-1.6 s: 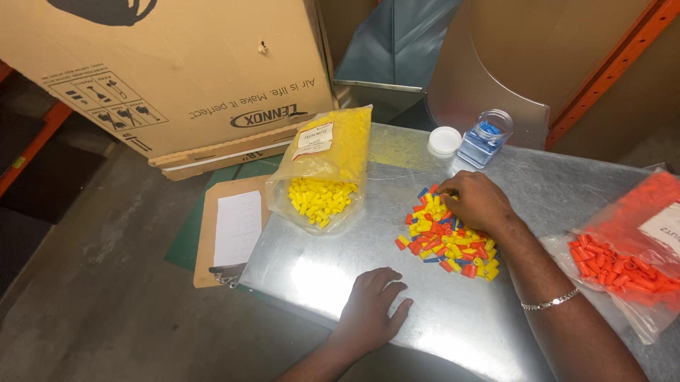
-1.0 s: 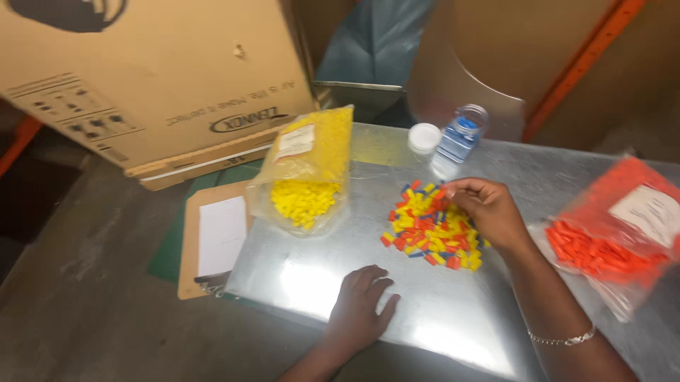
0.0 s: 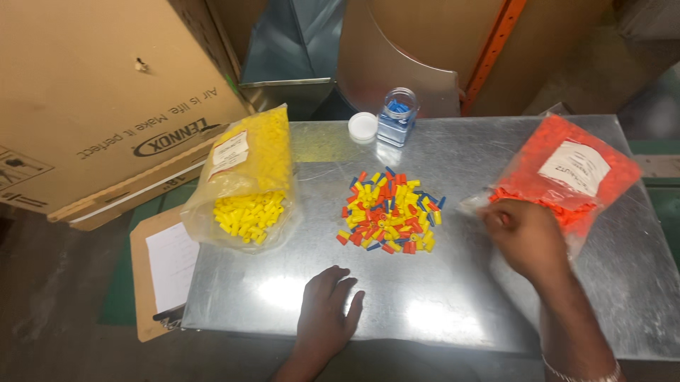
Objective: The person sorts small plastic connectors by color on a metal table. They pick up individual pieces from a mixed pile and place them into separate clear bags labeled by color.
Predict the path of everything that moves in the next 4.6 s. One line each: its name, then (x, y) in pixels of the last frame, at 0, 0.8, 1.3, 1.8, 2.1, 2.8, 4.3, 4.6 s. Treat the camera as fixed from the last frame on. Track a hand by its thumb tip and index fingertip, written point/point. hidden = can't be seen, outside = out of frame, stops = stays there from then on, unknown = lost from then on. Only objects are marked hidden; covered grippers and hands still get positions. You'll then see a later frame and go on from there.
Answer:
yellow plastic connector: hidden (404, 161) (264, 231) hidden hidden hidden hidden hidden
yellow plastic connector: hidden hidden hidden hidden (370, 179) (367, 177) (268, 242) hidden
right hand: (485, 213)/(486, 223) (412, 166)/(406, 159) (261, 230)/(267, 225) (331, 204)/(324, 197) (375, 162)/(371, 157) (374, 178)/(370, 168) (264, 235)/(278, 239) (252, 224)/(256, 214)

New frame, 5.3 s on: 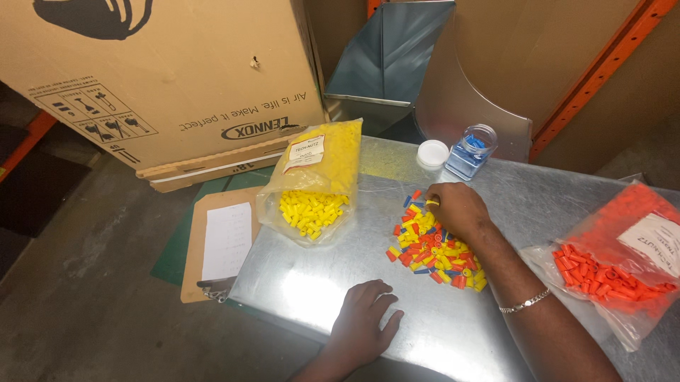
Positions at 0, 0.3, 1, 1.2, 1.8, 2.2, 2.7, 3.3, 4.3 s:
yellow plastic connector: (431, 202) (445, 172) hidden hidden hidden hidden hidden hidden hidden
left hand: (400, 314)/(396, 301) (399, 313)/(395, 300) (394, 313)/(387, 306) (391, 313)/(384, 308) (399, 308)/(394, 297) stops
right hand: (429, 207)/(426, 199) (447, 175)/(451, 170) (321, 213)/(324, 207) (318, 223)/(320, 214) (429, 198)/(426, 193) (424, 199)/(420, 204) (486, 152)/(484, 150) (462, 185)/(457, 181) (488, 160)/(483, 156)

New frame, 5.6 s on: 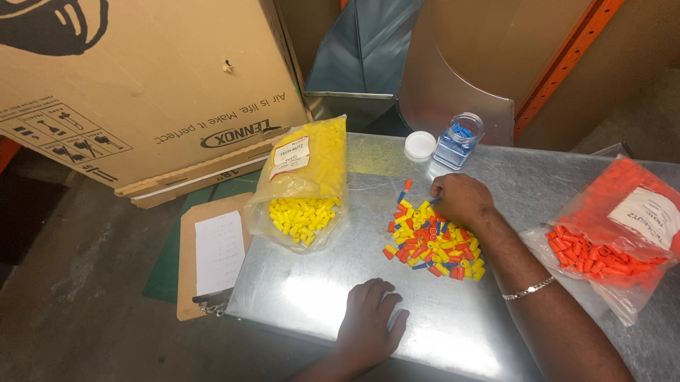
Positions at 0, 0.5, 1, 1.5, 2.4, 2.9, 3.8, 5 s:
blue plastic connector: (435, 201) (443, 180) hidden hidden hidden hidden hidden hidden
red plastic connector: (407, 185) (407, 185) (407, 185) (475, 207) (634, 258) hidden hidden hidden
blue plastic connector: hidden hidden (508, 235) (508, 235) (508, 235) (508, 235) (502, 234) (471, 120)
right hand: (435, 208)/(433, 199) (447, 187)/(438, 181) (481, 128)/(483, 117) (410, 193)/(398, 184) (637, 258)/(652, 257) (514, 235)/(507, 224) (506, 237)/(500, 229) (473, 124)/(470, 114)

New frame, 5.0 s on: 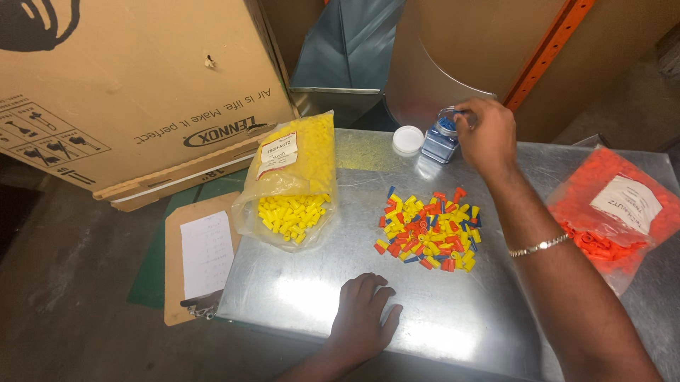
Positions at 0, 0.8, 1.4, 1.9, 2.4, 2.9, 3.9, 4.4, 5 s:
red plastic connector: (439, 196) (439, 196) (439, 196) (439, 196) (439, 196) (489, 211) (601, 245) hidden hidden
right hand: (458, 117)/(456, 106) (442, 195)/(438, 195) (442, 194)/(438, 189) (453, 177)/(449, 174) (457, 114)/(455, 109) (435, 197)/(437, 193) (603, 249)/(612, 258) (466, 185)/(462, 181) (449, 184)/(458, 187)

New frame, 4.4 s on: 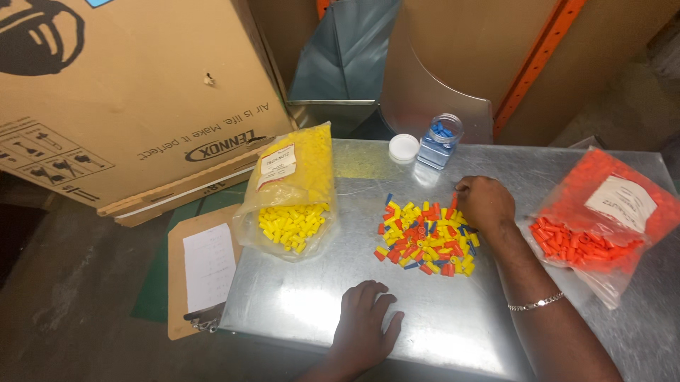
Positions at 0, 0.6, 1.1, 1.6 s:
red plastic connector: hidden hidden (441, 178) (308, 231)
right hand: (460, 190)/(457, 187) (444, 190)/(453, 193) (444, 174)/(439, 175) (307, 226)/(310, 228)

